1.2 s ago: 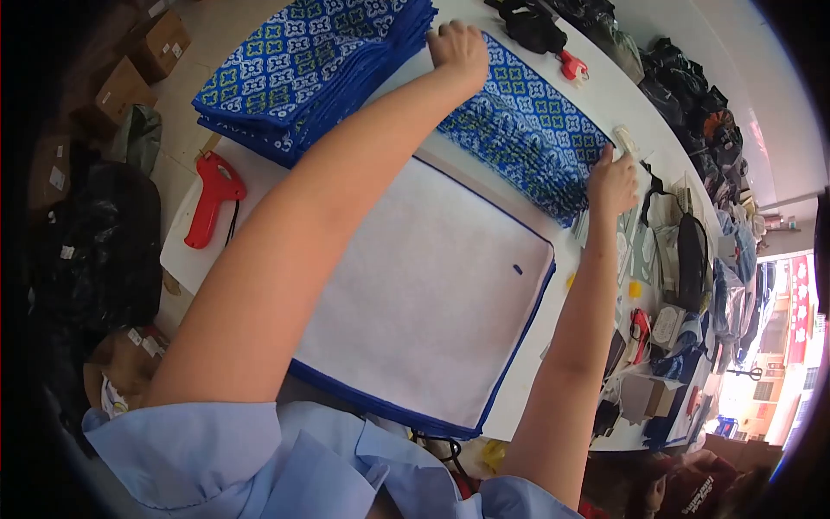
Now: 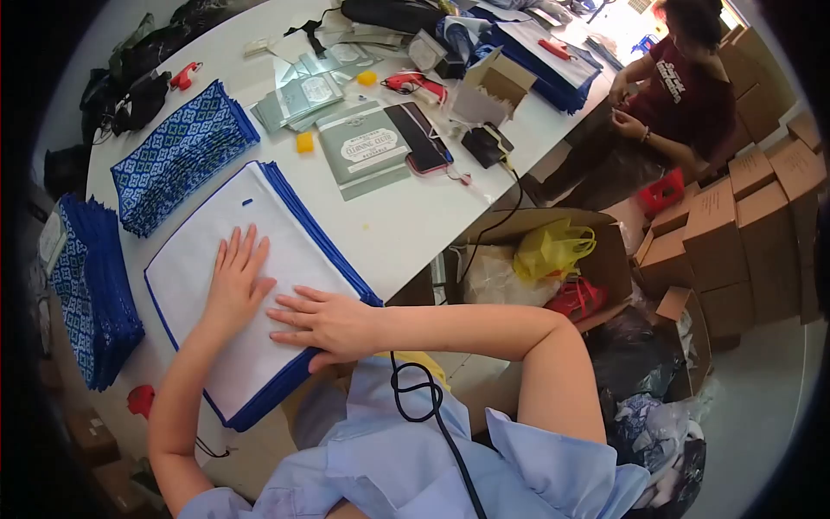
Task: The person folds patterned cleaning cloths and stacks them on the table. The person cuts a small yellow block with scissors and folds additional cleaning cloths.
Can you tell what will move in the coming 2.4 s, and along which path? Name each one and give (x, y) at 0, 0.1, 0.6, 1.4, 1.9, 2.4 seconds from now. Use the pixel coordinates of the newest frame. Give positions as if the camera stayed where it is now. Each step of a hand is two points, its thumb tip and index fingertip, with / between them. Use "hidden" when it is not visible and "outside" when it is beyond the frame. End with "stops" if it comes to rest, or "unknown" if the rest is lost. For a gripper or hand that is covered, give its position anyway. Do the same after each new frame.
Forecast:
white-backed cloth with blue trim: (246, 285) (246, 285) (246, 285) (246, 285) (216, 285) (252, 323)
left hand: (263, 273)/(262, 238) (265, 279)/(263, 244) (265, 279)/(260, 247) (263, 279)/(258, 247) (204, 379)/(200, 351) (227, 434)/(226, 419)
right hand: (317, 372)/(274, 337) (314, 373)/(274, 341) (309, 370)/(280, 350) (293, 353)/(287, 347) (268, 313)/(255, 310) (384, 305)/(366, 304)

